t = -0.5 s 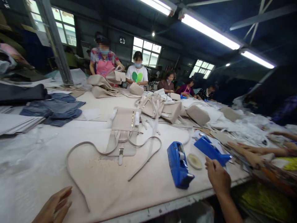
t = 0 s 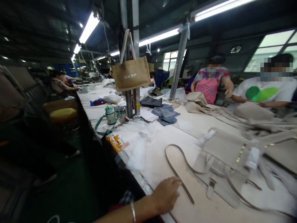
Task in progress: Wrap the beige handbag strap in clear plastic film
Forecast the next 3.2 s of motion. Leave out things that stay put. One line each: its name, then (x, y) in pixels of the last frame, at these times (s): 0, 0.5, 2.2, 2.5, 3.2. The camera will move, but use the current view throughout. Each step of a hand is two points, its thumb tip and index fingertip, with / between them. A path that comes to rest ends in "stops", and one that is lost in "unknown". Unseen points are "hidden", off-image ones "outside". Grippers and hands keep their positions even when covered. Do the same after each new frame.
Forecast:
beige handbag with long straps: (225, 160) (225, 160) (223, 159) (221, 157) (218, 155)
clear plastic film sleeve: hidden (143, 182) (158, 192) (156, 198) (160, 200)
left hand: (178, 193)/(183, 184) (135, 173)/(139, 174) (156, 184)/(153, 193) (154, 184)/(155, 190) (155, 191)/(154, 190)

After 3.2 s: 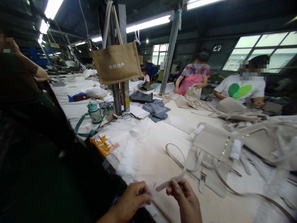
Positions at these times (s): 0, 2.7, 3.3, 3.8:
beige handbag with long straps: (212, 154) (226, 152) (215, 150) (215, 150)
clear plastic film sleeve: (155, 208) (174, 158) (176, 162) (168, 172)
left hand: (150, 201)/(149, 200) (188, 157)/(187, 162) (173, 158)/(172, 148) (129, 170)/(130, 171)
right hand: (175, 182)/(171, 184) (219, 205)/(213, 196) unknown

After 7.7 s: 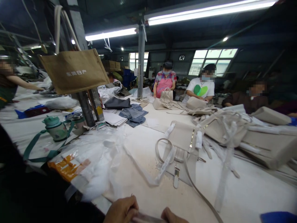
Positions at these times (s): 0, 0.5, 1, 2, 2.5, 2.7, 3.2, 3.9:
clear plastic film sleeve: (148, 218) hidden hidden (129, 219) (131, 199) (134, 201) (129, 205) (121, 212)

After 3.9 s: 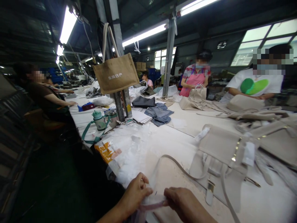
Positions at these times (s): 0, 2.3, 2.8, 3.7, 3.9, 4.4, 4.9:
beige handbag with long straps: (222, 159) (227, 165) (228, 165) (229, 162) (228, 163) (230, 163) (231, 162)
clear plastic film sleeve: (148, 204) outside outside (187, 209) (191, 212) (193, 214) (197, 197)
left hand: (151, 191)/(149, 185) outside (156, 221)/outside (179, 203)/(176, 206) (183, 210)/(178, 213) (186, 210)/(185, 215) (195, 189)/(198, 186)
right hand: (170, 200)/(169, 207) outside/(160, 212) (188, 187)/(182, 198) (193, 187)/(186, 192) (206, 186)/(197, 181) (209, 189)/(203, 184) (200, 187)/(189, 178)

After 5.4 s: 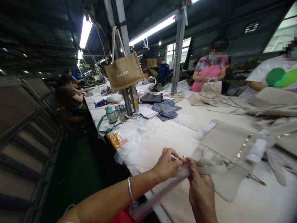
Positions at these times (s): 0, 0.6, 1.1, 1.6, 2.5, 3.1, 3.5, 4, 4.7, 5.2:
beige handbag with long straps: (225, 155) (227, 153) (225, 154) (224, 152) (225, 150) (227, 151) (224, 151) (227, 150) (222, 150) (221, 147)
clear plastic film sleeve: hidden hidden (174, 182) (164, 180) (182, 178) hidden hidden hidden (187, 178) (171, 180)
clear plastic film sleeve: (160, 193) (145, 194) (152, 199) (158, 194) (182, 186) (183, 178) (192, 177) (191, 184) (202, 177) (191, 181)
right hand: (192, 160)/(189, 158) (196, 162)/(192, 161) (186, 171)/(182, 168) (193, 167)/(188, 165) (191, 172)/(184, 169) (197, 172)/(190, 172) (203, 175)/(200, 177) (204, 179)/(201, 181) (226, 166)/(225, 169) (213, 162)/(211, 158)

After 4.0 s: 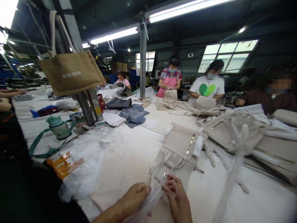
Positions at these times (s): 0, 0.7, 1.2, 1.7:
clear plastic film sleeve: hidden (150, 192) (133, 202) (135, 210)
clear plastic film sleeve: (152, 199) (163, 185) (153, 195) (153, 195)
left hand: (153, 185)/(152, 197) (155, 193)/(151, 204) (144, 187)/(143, 192) (142, 185)/(145, 188)
right hand: (164, 187)/(162, 190) (181, 165)/(181, 168) (171, 165)/(170, 161) (143, 199)/(140, 199)

